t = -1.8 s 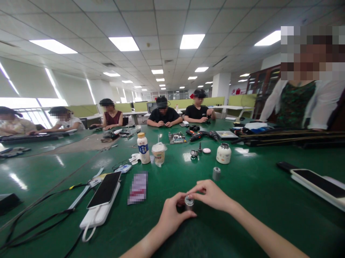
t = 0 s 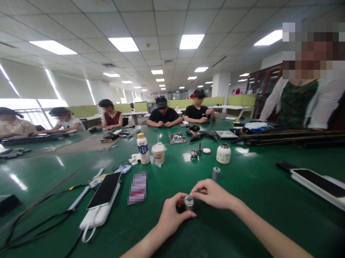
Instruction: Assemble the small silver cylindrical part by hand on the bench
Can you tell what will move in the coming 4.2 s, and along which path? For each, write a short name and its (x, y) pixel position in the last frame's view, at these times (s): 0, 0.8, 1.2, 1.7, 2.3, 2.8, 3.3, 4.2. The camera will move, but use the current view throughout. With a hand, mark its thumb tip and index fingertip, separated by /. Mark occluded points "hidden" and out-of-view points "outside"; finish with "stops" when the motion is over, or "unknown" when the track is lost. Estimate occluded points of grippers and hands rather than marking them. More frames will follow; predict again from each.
right hand: (192, 195)/(190, 197) (194, 194)/(196, 192) (193, 195)/(195, 193) (192, 200)/(186, 193) (188, 198)/(187, 198) (197, 181)/(196, 181) (194, 188)/(193, 187) (193, 191)/(193, 198)

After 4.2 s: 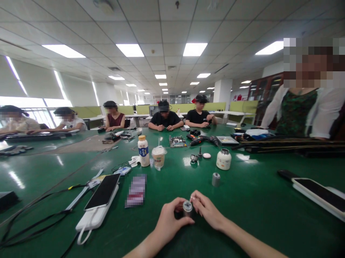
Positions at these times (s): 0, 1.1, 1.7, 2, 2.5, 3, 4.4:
left hand: (196, 223)/(191, 205) (176, 196)/(177, 193) (190, 198)/(192, 196) (191, 198)/(194, 197) (190, 200)/(194, 190) (192, 202)/(194, 192) (175, 195)/(178, 183)
right hand: (192, 196)/(192, 204) (186, 213)/(189, 206) stops

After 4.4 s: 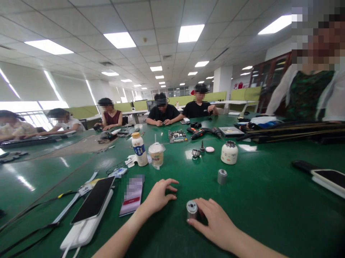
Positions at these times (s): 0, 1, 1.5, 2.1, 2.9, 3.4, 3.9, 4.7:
left hand: (176, 198)/(179, 184) (188, 208)/(198, 192) (194, 210)/(195, 190) (175, 196)/(175, 185) (192, 203)/(195, 193) unknown

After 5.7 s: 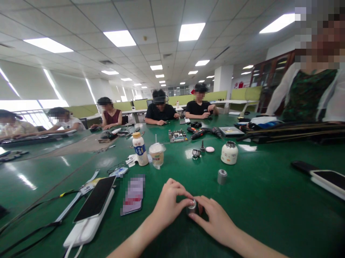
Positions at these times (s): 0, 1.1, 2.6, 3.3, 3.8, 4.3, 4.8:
left hand: (195, 202)/(195, 200) (179, 191)/(180, 183) (189, 204)/(197, 189) (181, 191)/(182, 182) (185, 192)/(184, 182) (192, 202)/(195, 190) (189, 200)/(195, 189)

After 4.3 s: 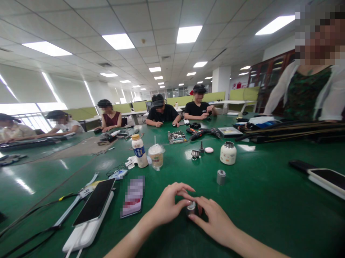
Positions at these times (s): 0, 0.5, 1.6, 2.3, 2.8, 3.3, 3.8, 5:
left hand: (191, 203)/(194, 191) (188, 201)/(194, 190) (190, 203)/(195, 190) (186, 196)/(193, 188) (178, 197)/(181, 186) (191, 200)/(192, 189) (193, 203)/(193, 190) (193, 205)/(196, 193)

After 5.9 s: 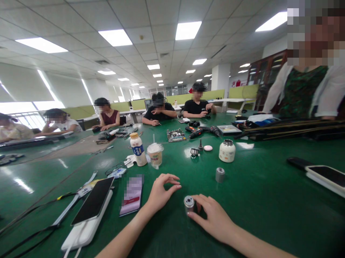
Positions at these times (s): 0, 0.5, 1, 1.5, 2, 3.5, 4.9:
left hand: (180, 187)/(179, 181) (193, 202)/(191, 189) (190, 200)/(190, 186) (190, 199)/(194, 190) (175, 189)/(175, 183) (189, 199)/(191, 191) (188, 199)/(195, 191)

